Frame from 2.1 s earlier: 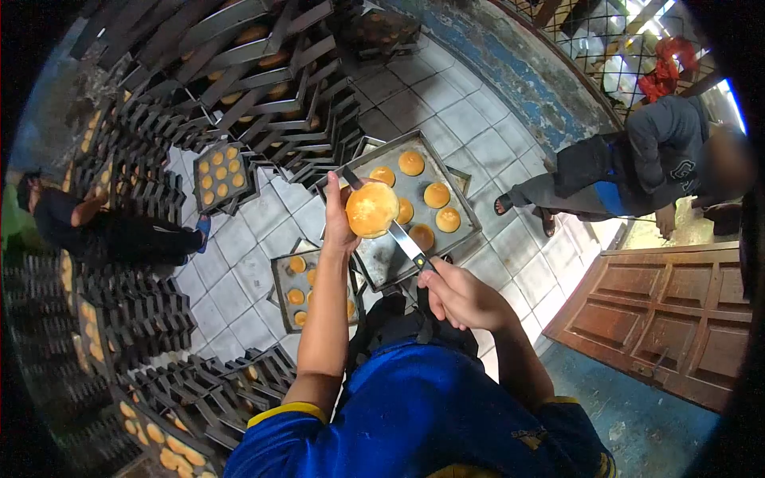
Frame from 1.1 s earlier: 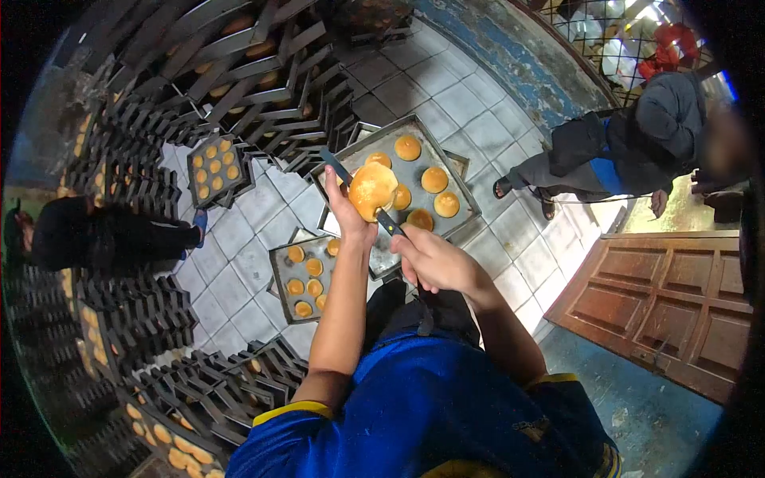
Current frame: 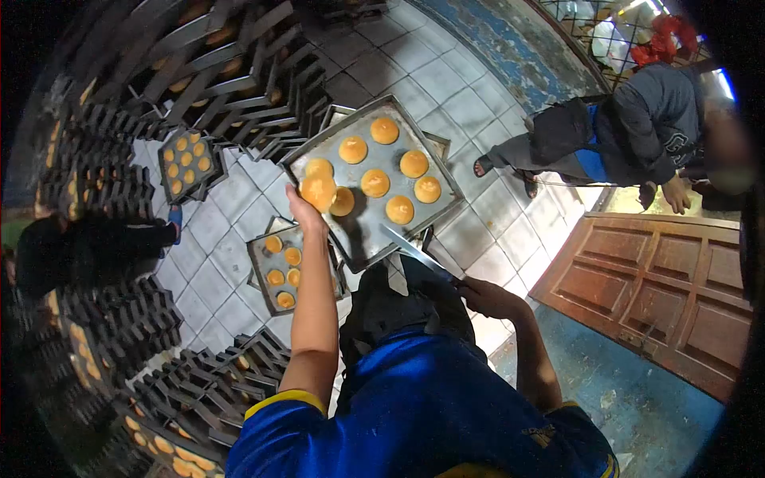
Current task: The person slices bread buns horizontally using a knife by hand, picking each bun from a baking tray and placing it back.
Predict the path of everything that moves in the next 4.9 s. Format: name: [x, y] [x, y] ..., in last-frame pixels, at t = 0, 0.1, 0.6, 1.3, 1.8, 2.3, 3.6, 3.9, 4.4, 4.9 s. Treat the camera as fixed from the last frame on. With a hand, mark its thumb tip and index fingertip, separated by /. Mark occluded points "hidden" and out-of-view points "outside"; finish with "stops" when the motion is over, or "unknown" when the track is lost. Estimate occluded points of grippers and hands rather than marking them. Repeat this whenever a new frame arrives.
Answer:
long serrated knife with black handle: [426, 259] [457, 265] [457, 249] [454, 232] [438, 246] [405, 224] [446, 264] [473, 281] [471, 275] [447, 268]
round golden bun: [317, 191] [342, 206] [365, 232] stops
round golden bun: [342, 201] [342, 201] [342, 201] [348, 192] [330, 180] [297, 159] [323, 171] [335, 176] [334, 166] [334, 166]
left hand: [287, 186]/[310, 179] [317, 190]/[335, 197] [350, 213]/[344, 214] [348, 195]/[334, 195] [311, 182]/[323, 172] [261, 151]/[285, 125] [294, 149]/[319, 134] [308, 153]/[332, 139] [298, 157]/[319, 142] [297, 164]/[316, 147]
right hand: [459, 291]/[461, 298] [475, 295]/[475, 303] [476, 281]/[475, 292] [474, 271]/[465, 272] [455, 252]/[453, 247] [456, 284]/[458, 262] [491, 310]/[488, 286] [507, 318]/[501, 291] [504, 315]/[501, 288] [487, 313]/[483, 286]

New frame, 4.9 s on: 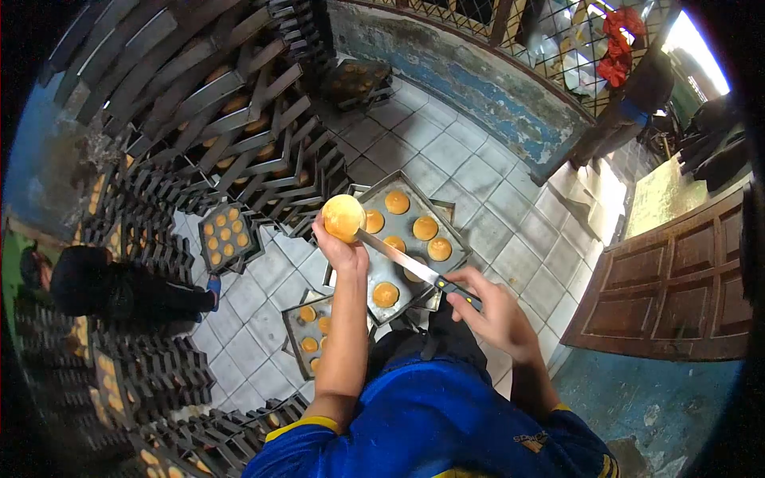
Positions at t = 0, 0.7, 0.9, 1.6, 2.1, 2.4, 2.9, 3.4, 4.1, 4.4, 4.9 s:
long serrated knife with black handle: [416, 266] [410, 256] [404, 255] [389, 235] [387, 233] [384, 232] [384, 237] [385, 238] [377, 242] [374, 243] [453, 287]
round golden bun: [343, 216] [353, 213] [349, 213] [340, 205] [343, 206] [348, 208] [357, 217] [365, 220] [368, 215] [364, 216] [358, 252]
left hand: [318, 217]/[331, 205] [323, 214]/[331, 205] [323, 215]/[327, 208] [350, 212]/[324, 197] [357, 214]/[327, 196] [359, 216]/[332, 196] [370, 228]/[346, 203] [349, 220]/[356, 205] [354, 213]/[361, 204] [354, 212]/[363, 203] [357, 243]/[355, 246]
right hand: [452, 297]/[449, 280] [441, 299]/[438, 274] [433, 298]/[431, 272] [419, 284]/[418, 260] [420, 281]/[417, 260] [418, 277]/[414, 255] [418, 275]/[411, 253] [411, 269]/[404, 248] [400, 271]/[396, 254] [404, 272]/[397, 255] [476, 305]/[472, 300]

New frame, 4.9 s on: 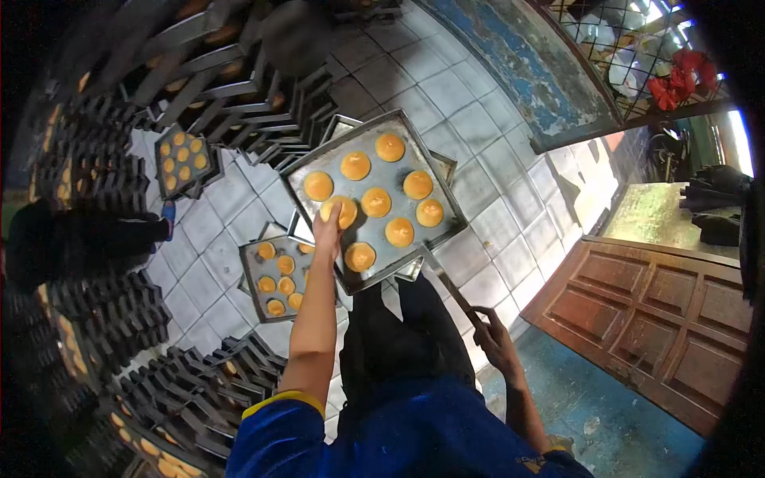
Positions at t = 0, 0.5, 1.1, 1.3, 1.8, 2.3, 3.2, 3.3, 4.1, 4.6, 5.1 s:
long serrated knife with black handle: [454, 292] [482, 256] [503, 238] [485, 230] [443, 263] [443, 273] [448, 231] [435, 229] [420, 247] [416, 262] [414, 246]
round golden bun: [338, 213] [348, 225] stops
round golden bun: [399, 232] [400, 231] [416, 220] [417, 197] [370, 185] [378, 196] [414, 198] [404, 202] [408, 222] [381, 197] [398, 201]
left hand: [338, 203]/[335, 202] [393, 233]/[381, 226] [417, 224]/[403, 210] [396, 198]/[402, 176] [332, 170]/[361, 162] [341, 172]/[367, 160] [351, 188]/[391, 170] [358, 189]/[395, 165] [381, 192]/[410, 174] [341, 181]/[373, 164] [358, 183]/[392, 178]
right hand: [478, 322]/[473, 311] [504, 283]/[495, 281] [524, 274]/[524, 262] [515, 284]/[512, 266] [477, 340]/[480, 305] [473, 348]/[474, 308] [468, 305]/[471, 263] [455, 301]/[461, 259] [448, 317]/[447, 276] [446, 318]/[446, 280] [442, 306]/[443, 272]

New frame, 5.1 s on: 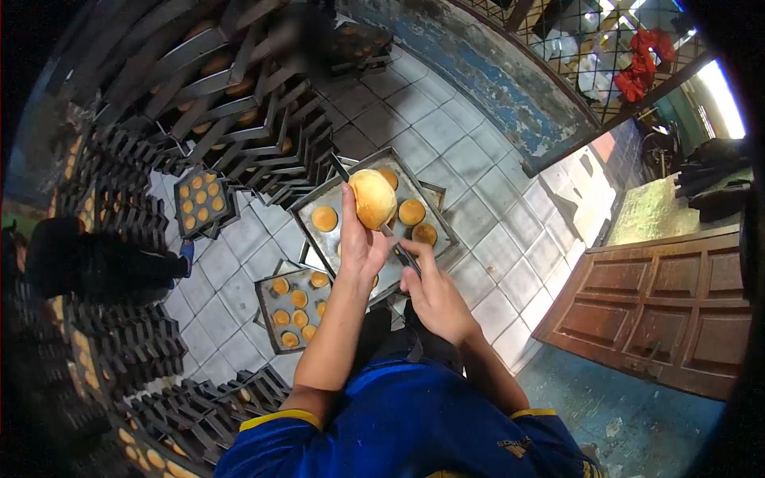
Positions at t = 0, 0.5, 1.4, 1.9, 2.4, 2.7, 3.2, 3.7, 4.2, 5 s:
long serrated knife with black handle: [384, 227] [389, 227] [482, 256] [481, 240] [420, 238] [402, 249] [406, 248] [411, 241] [406, 221] [396, 247]
round golden bun: [372, 198] [377, 198] [392, 263] stops
round golden bun: hidden hidden [374, 230] [393, 213] [365, 195] [349, 201] [358, 210] [369, 218] [378, 210] [375, 223]
left hand: [341, 186]/[367, 183] [350, 187]/[375, 185] [375, 229]/[369, 237] [390, 213]/[377, 209] [338, 194]/[350, 182] [324, 200]/[337, 184] [336, 198]/[350, 179] [353, 201]/[373, 193] [344, 199]/[372, 183] [336, 196]/[375, 195]
right hand: [410, 272]/[410, 247] [416, 260]/[411, 239] [507, 279]/[501, 269] [504, 277]/[503, 259] [450, 293]/[446, 263] [436, 311]/[432, 280] [436, 305]/[432, 271] [438, 292]/[433, 261] [426, 269]/[423, 238] [418, 292]/[413, 259]

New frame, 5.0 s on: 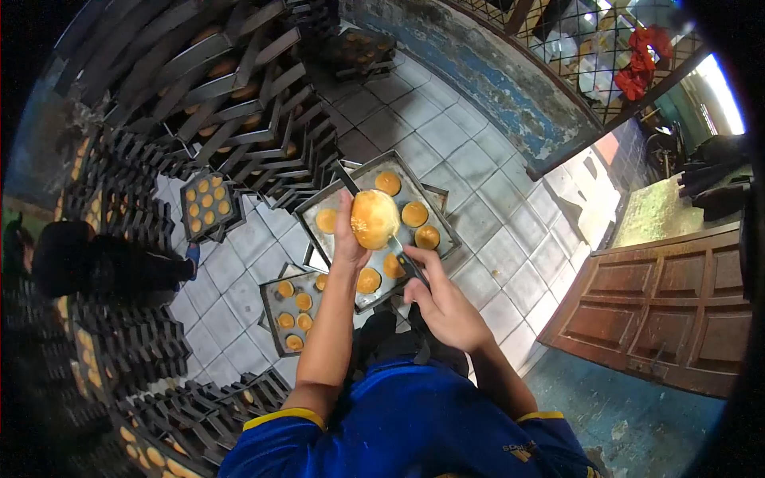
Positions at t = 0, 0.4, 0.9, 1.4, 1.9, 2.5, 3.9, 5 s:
long serrated knife with black handle: [393, 241] [393, 227] [390, 230] [383, 234] [409, 246] [491, 256] [409, 240] [413, 246]
round golden bun: [374, 219] [383, 208] [386, 209] [366, 199] [365, 197] [388, 224] [387, 239] [387, 239]
round golden bun: [415, 214] [415, 214] [415, 214] [415, 214] [415, 214] [415, 214] [356, 195] [381, 229]
left hand: [336, 193]/[375, 192] [338, 201]/[376, 187] [352, 192]/[377, 190] [330, 188]/[363, 183] [338, 190]/[360, 185] [400, 213]/[387, 212] [328, 186]/[344, 178] [372, 211]/[389, 202]
right hand: [415, 285]/[410, 253] [416, 267]/[412, 237] [413, 269]/[410, 238] [411, 272]/[405, 246] [436, 275]/[427, 254] [515, 277]/[508, 266] [443, 299]/[440, 265] [436, 290]/[432, 259]

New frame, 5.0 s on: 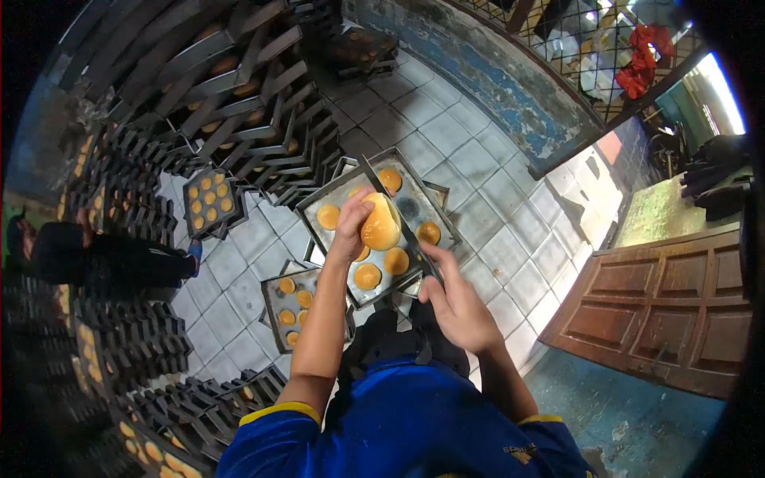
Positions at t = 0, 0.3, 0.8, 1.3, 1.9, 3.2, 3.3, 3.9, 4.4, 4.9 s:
long serrated knife with black handle: [409, 237] [408, 245] [406, 216] [397, 228] [389, 244] [450, 254] [482, 264] [492, 242] [492, 244] [413, 236]
round golden bun: [379, 221] [369, 222] [380, 204] [374, 209] [365, 208] [374, 194] [389, 210] [400, 210] stops
round golden bun: [428, 234] [428, 234] [428, 234] [428, 234] [428, 234] [428, 234] [428, 234] [429, 231] [431, 219] [361, 190]
left hand: [370, 202]/[387, 194] [365, 203]/[378, 185] [346, 197]/[374, 185] [347, 189]/[366, 186] [347, 189]/[366, 186] [364, 181]/[367, 187] [385, 192]/[379, 201] [434, 236]/[415, 236] [428, 221]/[419, 208] [336, 183]/[352, 167]
right hand: [432, 280]/[428, 249] [440, 292]/[431, 259] [426, 264]/[423, 231] [424, 273]/[418, 241] [417, 287]/[408, 258] [480, 286]/[470, 266] [504, 290]/[498, 277] [516, 265]/[509, 254] [508, 278]/[506, 260] [443, 292]/[438, 258]

